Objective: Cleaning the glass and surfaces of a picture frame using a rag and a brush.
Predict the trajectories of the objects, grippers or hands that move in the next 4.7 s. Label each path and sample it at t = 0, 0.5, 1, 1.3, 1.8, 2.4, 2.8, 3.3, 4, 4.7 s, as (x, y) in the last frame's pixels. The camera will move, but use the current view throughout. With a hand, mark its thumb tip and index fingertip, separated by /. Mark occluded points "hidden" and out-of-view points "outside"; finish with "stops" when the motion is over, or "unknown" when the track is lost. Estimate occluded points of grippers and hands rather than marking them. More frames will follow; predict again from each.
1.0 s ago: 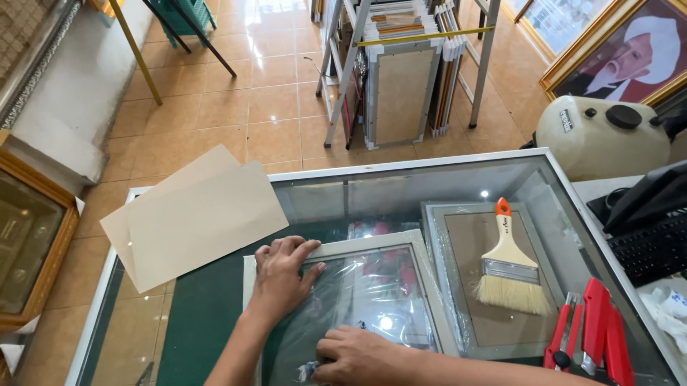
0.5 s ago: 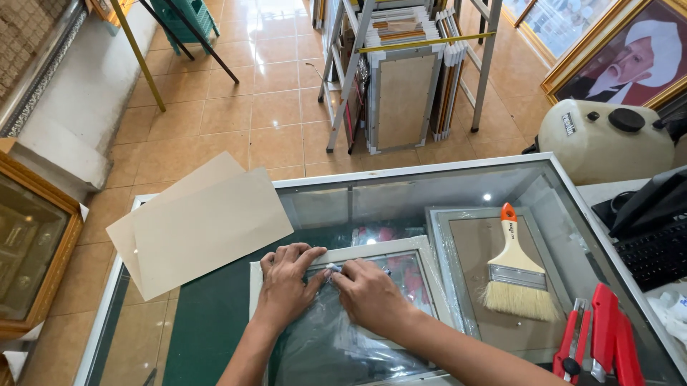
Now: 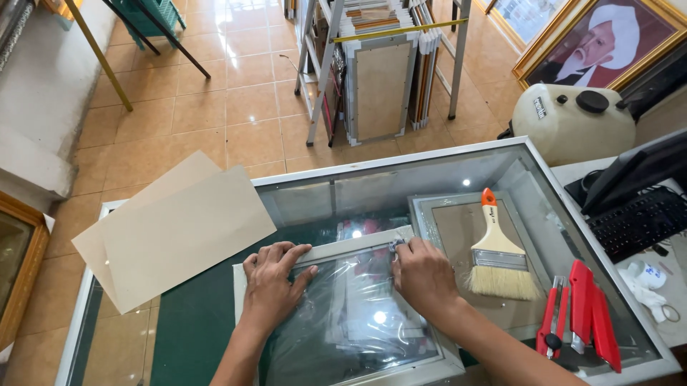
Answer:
small grey-white rag: (396, 246) (399, 322) (415, 345) (360, 347) (268, 362) (386, 284) (271, 301) (358, 286) (283, 320) (274, 286)
left hand: (313, 269)/(308, 249) (314, 269)/(309, 248) (303, 272)/(292, 237) (267, 279)/(258, 254) (260, 283)/(253, 259) (265, 284)/(261, 263) (266, 286)/(262, 264) (264, 286)/(260, 263) (265, 285)/(261, 263) (271, 284)/(266, 261)
right hand: (397, 261)/(401, 258) (404, 336)/(407, 327) (418, 364)/(421, 358) (362, 357)/(358, 353) (285, 373)/(274, 374) (386, 314)/(380, 303) (281, 319)/(282, 318) (360, 302)/(354, 291) (295, 340)/(289, 336) (279, 304)/(272, 290)

